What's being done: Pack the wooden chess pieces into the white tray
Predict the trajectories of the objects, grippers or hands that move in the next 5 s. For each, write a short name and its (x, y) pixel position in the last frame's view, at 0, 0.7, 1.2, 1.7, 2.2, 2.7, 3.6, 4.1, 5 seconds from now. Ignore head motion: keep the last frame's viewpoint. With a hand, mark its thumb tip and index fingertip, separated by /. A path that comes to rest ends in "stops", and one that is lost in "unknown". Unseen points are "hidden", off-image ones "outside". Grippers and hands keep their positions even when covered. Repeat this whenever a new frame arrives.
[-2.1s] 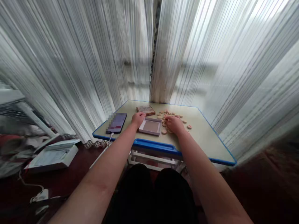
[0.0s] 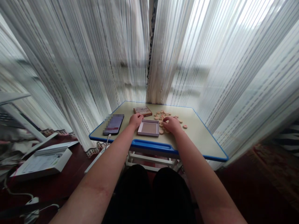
right hand: (164, 122)/(164, 121) (162, 123)/(160, 123) (162, 122)/(160, 122) (163, 123)/(161, 122) (164, 121)/(161, 118) (161, 121)/(159, 117) (160, 125)/(158, 124) (159, 122)/(158, 119) (167, 128)/(167, 127)

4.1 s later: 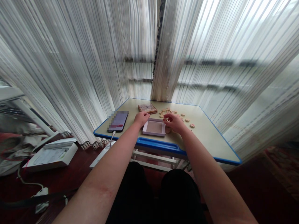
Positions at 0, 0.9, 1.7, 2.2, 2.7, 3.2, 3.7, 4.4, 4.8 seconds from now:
right hand: (164, 120)/(163, 117) (173, 127)/(172, 125) (172, 124)/(169, 124) (172, 127)/(172, 126) (169, 124)/(170, 126) (167, 127)/(169, 130) (177, 128)/(175, 125) (175, 126)/(174, 128) (176, 120)/(175, 120)

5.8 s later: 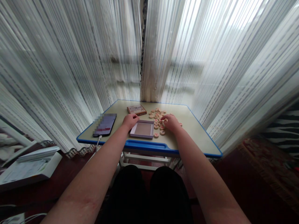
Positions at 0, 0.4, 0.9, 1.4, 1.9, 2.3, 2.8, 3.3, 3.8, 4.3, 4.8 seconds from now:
right hand: (165, 120)/(161, 120) (161, 116)/(159, 116) (158, 116)/(157, 116) (154, 114)/(153, 113) (156, 116)/(157, 115) (161, 116)/(162, 116) (160, 115)/(160, 112) (164, 114)/(161, 113) (163, 113)/(162, 113) (169, 118)/(169, 117) (167, 117)/(163, 115)

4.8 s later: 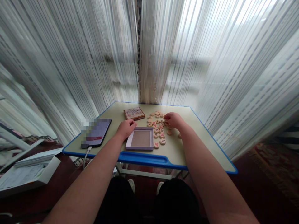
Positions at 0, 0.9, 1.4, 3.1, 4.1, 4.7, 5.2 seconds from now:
round wooden chess piece with red character: hidden hidden (183, 130) (182, 131) (145, 141) (141, 137) (136, 134)
right hand: (168, 122)/(164, 119) (171, 133)/(167, 130) (178, 123)/(175, 120) (180, 129)/(179, 126) (145, 139)/(144, 136) (143, 137)/(140, 136) (138, 135)/(138, 133)

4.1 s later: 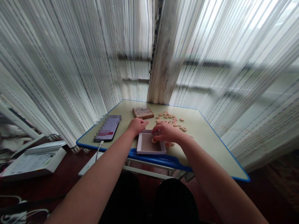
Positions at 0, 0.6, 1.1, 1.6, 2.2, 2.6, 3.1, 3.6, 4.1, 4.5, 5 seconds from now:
round wooden chess piece with red character: (154, 140) (150, 136) (146, 133) (143, 134) (147, 133) (148, 134) (147, 133) (146, 132) stops
left hand: (149, 121)/(145, 128) (148, 119)/(145, 127) (148, 122)/(146, 127) (147, 122)/(146, 127) (151, 123)/(148, 127) (146, 130)/(148, 129) stops
right hand: (155, 138)/(153, 135) (152, 136)/(149, 134) (148, 134)/(147, 132) (149, 134)/(145, 135) (149, 134)/(146, 134) (149, 136)/(147, 136) (145, 135)/(144, 137) (145, 133)/(144, 133) (146, 134)/(145, 135) (146, 134)/(143, 135) (144, 135)/(142, 135)

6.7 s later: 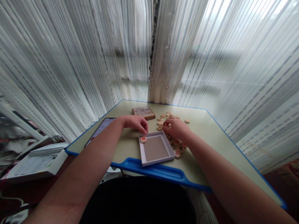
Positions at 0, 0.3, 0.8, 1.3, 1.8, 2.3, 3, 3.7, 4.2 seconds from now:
round wooden chess piece: (165, 126) (165, 129) (155, 138) (154, 138) (152, 138) (151, 139) stops
right hand: (164, 127)/(164, 127) (164, 126)/(166, 127) (155, 139)/(154, 138) (153, 140)/(155, 136) (145, 142)/(149, 136) (145, 144)/(147, 138) (144, 141)/(146, 135) (144, 140)/(143, 137) (145, 140)/(143, 138)

